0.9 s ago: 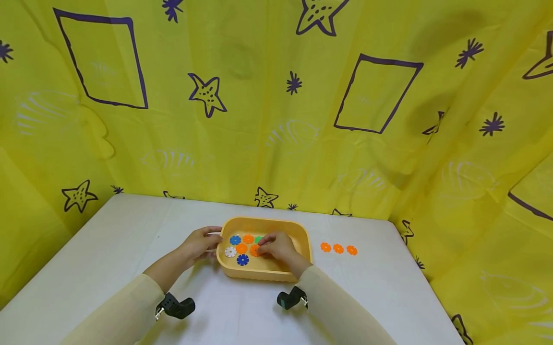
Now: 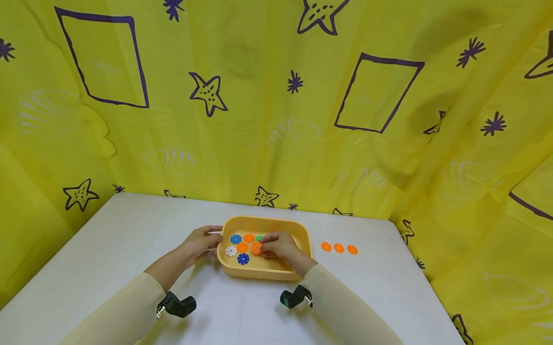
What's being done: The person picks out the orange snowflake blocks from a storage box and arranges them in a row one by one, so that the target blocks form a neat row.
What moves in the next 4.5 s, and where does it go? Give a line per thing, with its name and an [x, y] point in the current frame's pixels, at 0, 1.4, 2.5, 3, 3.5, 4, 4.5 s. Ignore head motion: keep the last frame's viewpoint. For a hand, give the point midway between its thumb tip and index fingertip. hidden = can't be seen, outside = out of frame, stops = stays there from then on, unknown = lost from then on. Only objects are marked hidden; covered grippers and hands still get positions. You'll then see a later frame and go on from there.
orange snowflake block: [257, 248] [269, 248] [282, 241] [287, 240] [296, 239] [306, 241] [316, 246]
right hand: [263, 247] [276, 246] [288, 239] [294, 239] [303, 238] [313, 239] [323, 242]

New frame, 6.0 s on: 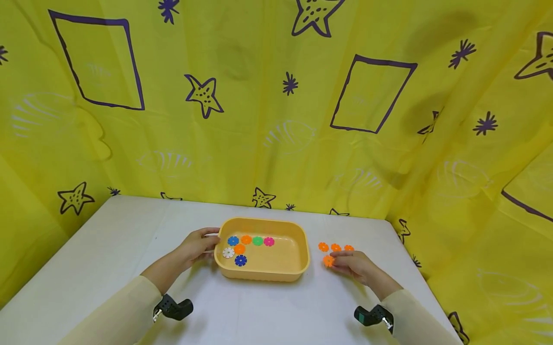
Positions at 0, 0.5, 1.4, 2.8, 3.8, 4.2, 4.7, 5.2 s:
right hand: [335, 261] [335, 261] [333, 259] [304, 226] [273, 228] [266, 230] [258, 232] [252, 235]

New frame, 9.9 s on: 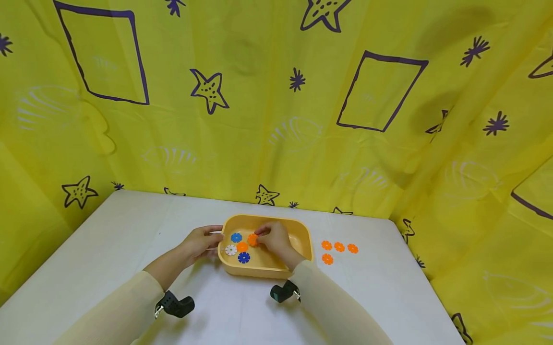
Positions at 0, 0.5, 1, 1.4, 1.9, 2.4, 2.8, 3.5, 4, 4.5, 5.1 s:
orange snowflake block: [253, 240] [257, 240] [261, 244] [264, 246] [268, 248] [271, 247] [275, 247] [279, 247] [287, 248] [294, 247] [308, 245]
right hand: [260, 238] [264, 239] [269, 242] [271, 243] [275, 246] [279, 246] [281, 245] [286, 245] [293, 245] [300, 245] [315, 244]

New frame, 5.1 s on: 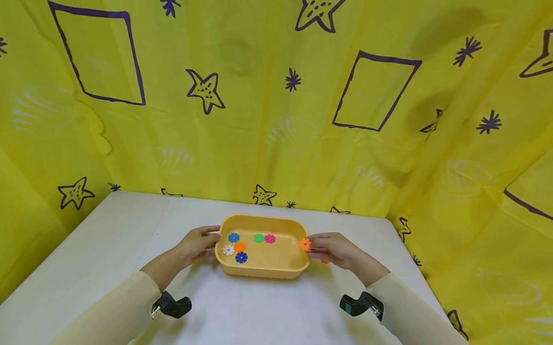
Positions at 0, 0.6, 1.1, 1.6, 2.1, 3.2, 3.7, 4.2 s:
orange snowflake block: [305, 244] [318, 246] [327, 248] [337, 250] [339, 253] [343, 255] stops
right hand: [312, 243] [324, 246] [332, 248] [343, 251] [346, 253] [349, 257] stops

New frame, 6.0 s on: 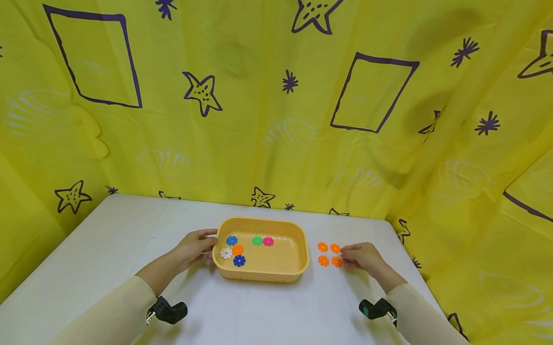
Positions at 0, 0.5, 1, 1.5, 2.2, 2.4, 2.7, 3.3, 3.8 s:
right hand: [346, 255] [332, 249] [320, 244] [304, 241] [285, 243] [281, 242] [277, 241] [264, 243] [257, 244]

